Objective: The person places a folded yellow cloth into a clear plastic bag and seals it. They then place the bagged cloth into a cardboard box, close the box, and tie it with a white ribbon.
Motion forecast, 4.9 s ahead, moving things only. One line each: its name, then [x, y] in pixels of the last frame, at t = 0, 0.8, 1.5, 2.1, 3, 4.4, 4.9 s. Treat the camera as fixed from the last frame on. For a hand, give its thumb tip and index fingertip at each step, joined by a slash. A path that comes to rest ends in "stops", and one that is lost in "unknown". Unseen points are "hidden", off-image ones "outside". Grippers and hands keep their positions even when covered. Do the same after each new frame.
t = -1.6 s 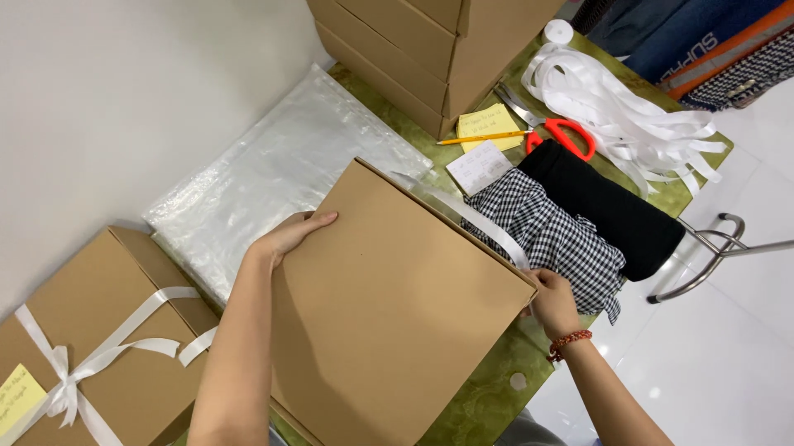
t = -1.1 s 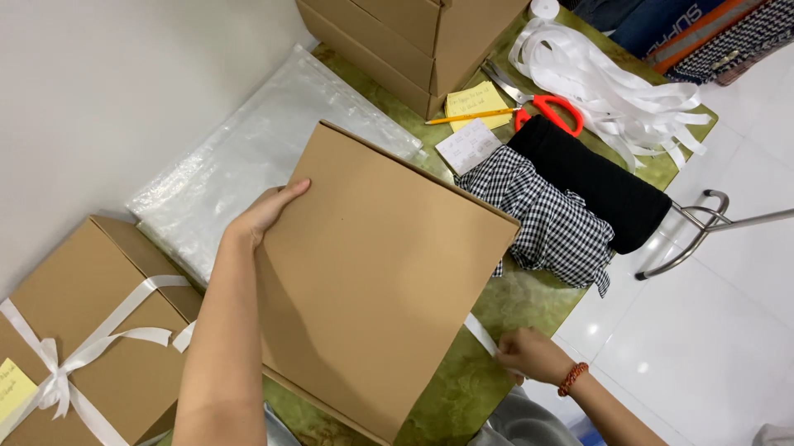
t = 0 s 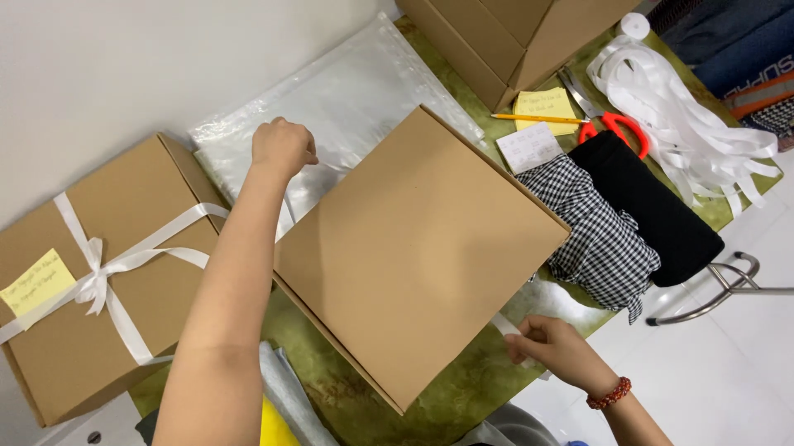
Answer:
white ribbon strip: [505, 327] [496, 328] [480, 313] [477, 302] [466, 337] [452, 304] [462, 308]
left hand: [313, 159]/[310, 160] [269, 159]/[269, 161] [323, 186]/[319, 186] [353, 170]/[339, 169] [298, 117]/[304, 119] [460, 316]/[450, 311] [504, 350]/[492, 351]
right hand: [507, 337]/[520, 352] [487, 338]/[509, 348] [464, 312]/[473, 324] [460, 297]/[461, 306] [453, 333]/[470, 344] [556, 329]/[534, 328] [522, 291]/[500, 294]

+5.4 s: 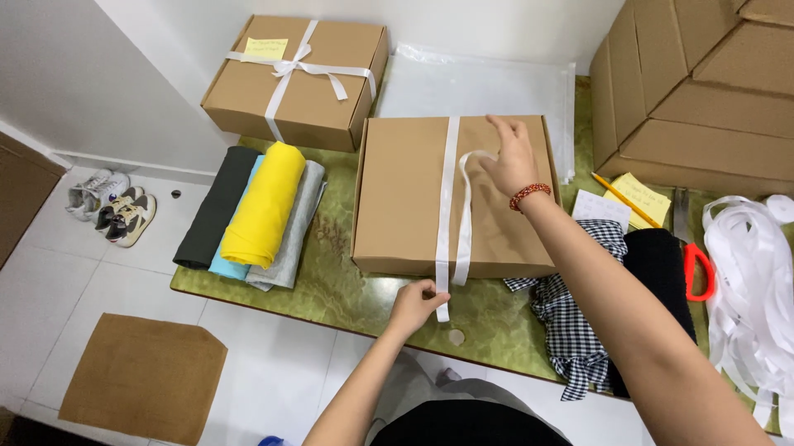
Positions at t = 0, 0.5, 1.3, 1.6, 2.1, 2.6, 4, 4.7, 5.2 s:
white ribbon strip: [450, 211] [445, 214] [455, 203] [460, 197] [456, 190] [447, 189] [453, 189] [451, 195] [450, 196]
left hand: [449, 299]/[438, 300] [441, 278]/[433, 277] [451, 218]/[438, 206] [458, 214]/[451, 214] [457, 213]/[451, 214] [447, 213]/[451, 218] [454, 205]/[454, 204] stops
right hand: [484, 160]/[488, 115] [448, 236]/[459, 221] [466, 208]/[469, 207] [468, 197]/[468, 197] [451, 169]/[451, 170] [434, 160]/[440, 159] [436, 179]/[439, 174] [471, 185]/[486, 192] [480, 167]/[468, 166]

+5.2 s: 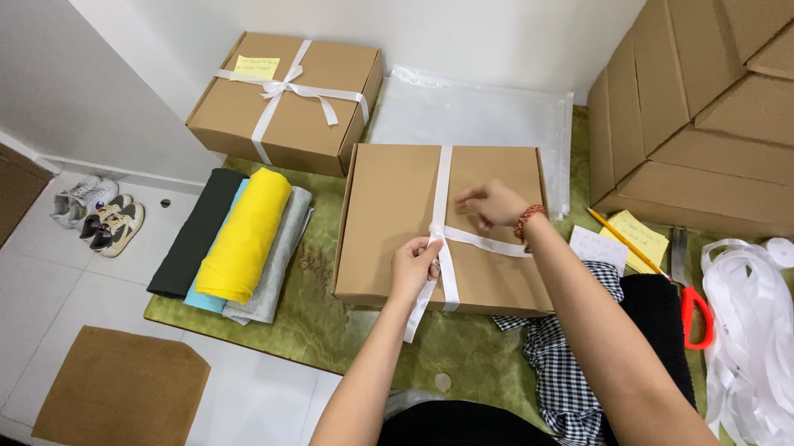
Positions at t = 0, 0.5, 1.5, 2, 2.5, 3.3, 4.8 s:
white ribbon strip: [438, 232] [438, 231] [445, 225] [449, 213] [444, 208] [441, 213] [449, 224]
left hand: [440, 243]/[440, 244] [440, 243]/[441, 244] [424, 213]/[418, 213] [421, 198]/[418, 201] [404, 202]/[398, 206] [434, 215]/[431, 199] [455, 269]/[450, 268]
right hand: [469, 203]/[458, 200] [440, 217]/[430, 220] [452, 224]/[457, 219] [457, 207]/[461, 205] [455, 208]/[450, 193] [453, 215]/[439, 215] [451, 213]/[454, 208]

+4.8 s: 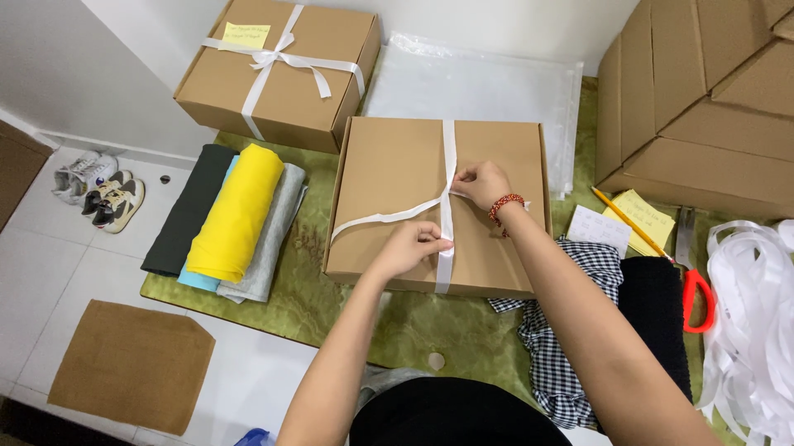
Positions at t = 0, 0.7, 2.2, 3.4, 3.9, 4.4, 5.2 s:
white ribbon strip: [445, 199] [448, 188] [449, 191] [442, 191] [442, 190] [440, 188] [439, 182]
left hand: [449, 246]/[444, 245] [423, 198]/[422, 197] [427, 193]/[448, 193] [383, 230]/[381, 218] [441, 292]/[451, 241] [435, 291]/[443, 235] [447, 258]/[440, 222]
right hand: [448, 188]/[452, 183] [465, 183]/[468, 183] [452, 195]/[459, 194] [442, 195]/[452, 190] [441, 191]/[449, 188] [441, 188]/[447, 185] [442, 183]/[449, 184]

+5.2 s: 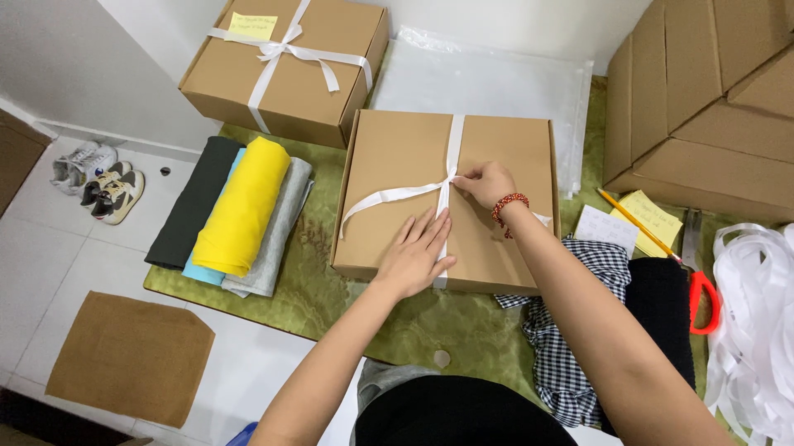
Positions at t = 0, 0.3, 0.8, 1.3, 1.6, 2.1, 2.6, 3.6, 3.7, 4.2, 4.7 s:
white ribbon strip: [448, 181] [449, 179] [449, 177] [451, 179] [448, 176] [457, 182] [456, 187] [447, 190] [449, 190] [448, 195] [450, 198]
left hand: [457, 258]/[449, 221] [455, 254]/[449, 215] [437, 207]/[442, 184] [433, 180]/[426, 182] [431, 193]/[424, 197] [436, 195]/[453, 182] [429, 197]/[453, 191] [423, 187]/[414, 188] [427, 187]/[418, 187] [428, 193]/[421, 190] [452, 192]/[442, 202]
right hand: [452, 182]/[458, 183] [456, 178]/[460, 181] [455, 179]/[461, 182] [461, 173]/[463, 180] [462, 173]/[464, 175] [482, 185]/[485, 186] [479, 181]/[487, 196] [469, 204]/[474, 205] [467, 202]/[471, 207] [460, 211]/[467, 212] [459, 210]/[460, 216]

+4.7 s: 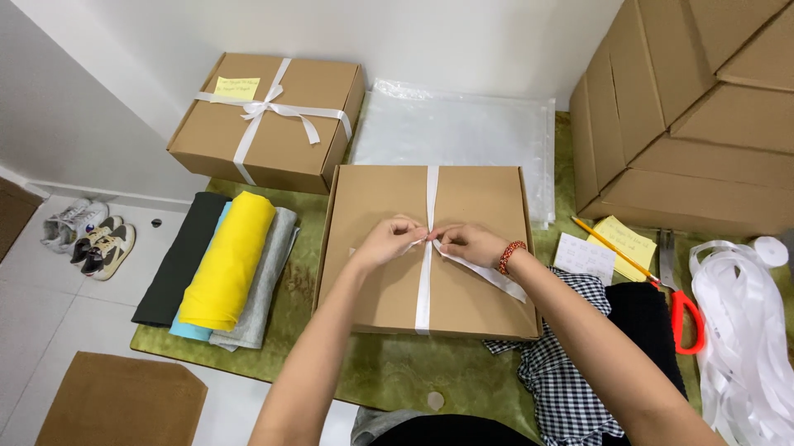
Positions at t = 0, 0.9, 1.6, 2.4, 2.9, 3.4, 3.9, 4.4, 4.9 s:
left hand: [429, 235]/[421, 244] [436, 224]/[438, 237] [435, 233]/[438, 237] [427, 242]/[442, 231] [428, 239]/[431, 229] [433, 239]/[437, 230] [440, 251]/[444, 235] [441, 237]/[445, 230] [439, 235]/[444, 226]
right hand: [439, 249]/[441, 256] [443, 246]/[441, 254] [443, 247]/[441, 248] [441, 245]/[434, 233] [437, 244]/[429, 228] [437, 243]/[430, 228] [441, 243]/[432, 230] [441, 248]/[435, 232] [437, 242]/[447, 233]

